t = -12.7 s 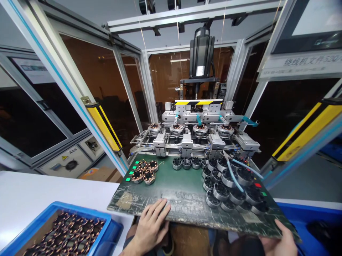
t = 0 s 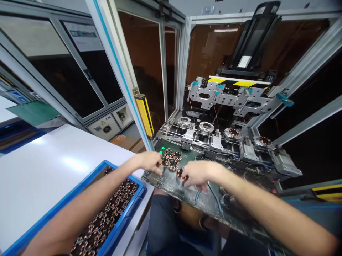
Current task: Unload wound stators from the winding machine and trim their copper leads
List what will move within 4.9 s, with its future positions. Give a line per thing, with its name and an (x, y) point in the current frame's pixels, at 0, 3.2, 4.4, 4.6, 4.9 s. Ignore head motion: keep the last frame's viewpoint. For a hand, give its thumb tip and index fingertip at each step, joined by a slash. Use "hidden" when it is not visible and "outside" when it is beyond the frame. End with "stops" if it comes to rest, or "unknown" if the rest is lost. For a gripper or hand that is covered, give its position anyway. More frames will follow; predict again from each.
copper-wound stator: (181, 174) (170, 170) stops
copper-wound stator: (232, 133) (153, 182) (162, 177) stops
copper-wound stator: (263, 142) (239, 162) (179, 176) stops
unwound black and silver stator core: hidden hidden (254, 186) (254, 187) (253, 169)
unwound black and silver stator core: hidden hidden (279, 204) (277, 205) (313, 193)
left hand: (160, 174)/(157, 167) (159, 191)/(152, 192) (263, 208)/(259, 195) (263, 205)/(256, 198) (266, 182)/(247, 160)
right hand: (187, 190)/(186, 189) (239, 171)/(237, 169) (276, 208)/(272, 195) (269, 203)/(270, 203) (304, 203)/(320, 182)

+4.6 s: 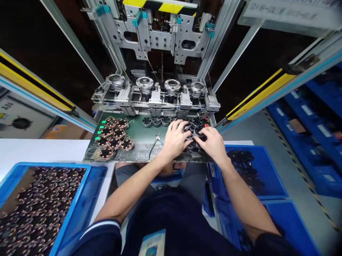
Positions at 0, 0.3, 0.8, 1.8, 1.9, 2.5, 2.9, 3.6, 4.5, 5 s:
unwound black and silver stator core: (187, 129) (173, 113) (169, 72) (173, 79) (174, 82) (172, 85) stops
unwound black and silver stator core: (201, 137) (213, 117) (201, 78) (200, 81) (198, 86) stops
unwound black and silver stator core: hidden hidden hidden hidden hidden hidden (186, 124) (107, 68) (117, 74) (118, 77)
unwound black and silver stator core: hidden hidden hidden hidden hidden hidden (199, 121) (143, 77) (146, 77) (142, 84)
left hand: (192, 140)/(189, 137) (182, 120)/(167, 106) (174, 80)/(172, 68) (173, 88)/(174, 76) (174, 89)/(175, 77) (184, 100)/(187, 87) (188, 128)/(190, 118) (113, 77)/(108, 63) (113, 83)/(116, 70) (114, 84)/(119, 72)
right hand: (196, 137)/(198, 137) (207, 127)/(219, 107) (201, 84)/(198, 75) (208, 88)/(200, 81) (205, 89)/(199, 79) (199, 102)/(198, 85) (196, 123)/(195, 115) (142, 84)/(141, 72) (142, 84)/(141, 75) (140, 91)/(141, 78)

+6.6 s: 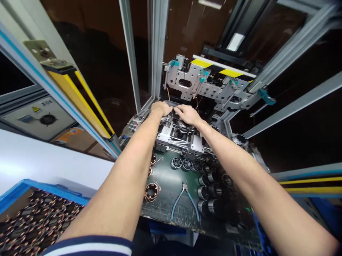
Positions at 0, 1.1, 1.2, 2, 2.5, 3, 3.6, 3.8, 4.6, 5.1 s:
copper-wound stator: (152, 191) (152, 191) (152, 192) (152, 195) (153, 191) outside outside outside outside outside
unwound black and silver stator core: (167, 112) (160, 112) (160, 112) (160, 112) (160, 112) (160, 112) hidden hidden hidden hidden
left hand: (173, 107)/(167, 107) (164, 116)/(162, 112) (171, 177)/(169, 175) (164, 207)/(159, 191) (163, 206)/(157, 203) outside outside outside outside outside
right hand: (176, 104)/(177, 110) (265, 146)/(256, 141) (283, 196)/(270, 189) (257, 228)/(249, 212) (254, 227)/(249, 210) outside outside outside unknown

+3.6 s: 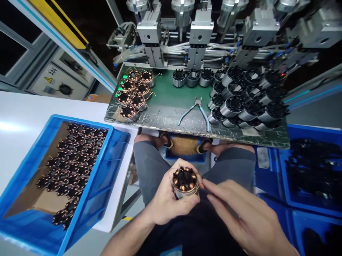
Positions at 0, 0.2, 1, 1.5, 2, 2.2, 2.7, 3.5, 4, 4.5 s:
copper-wound stator: (185, 181) (189, 182) (199, 176) (206, 200) (192, 190) (188, 182) (197, 199) (190, 209) (199, 218) (213, 197)
left hand: (204, 202)/(196, 176) (209, 194)/(199, 175) (204, 173)/(199, 168) (224, 229)/(217, 188) (198, 196)/(198, 187) (196, 188)/(196, 180) (209, 214)/(205, 175) (206, 213)/(203, 200) (208, 215)/(209, 207) (184, 189)/(195, 229)
right hand: (214, 200)/(202, 183) (220, 200)/(208, 186) unknown

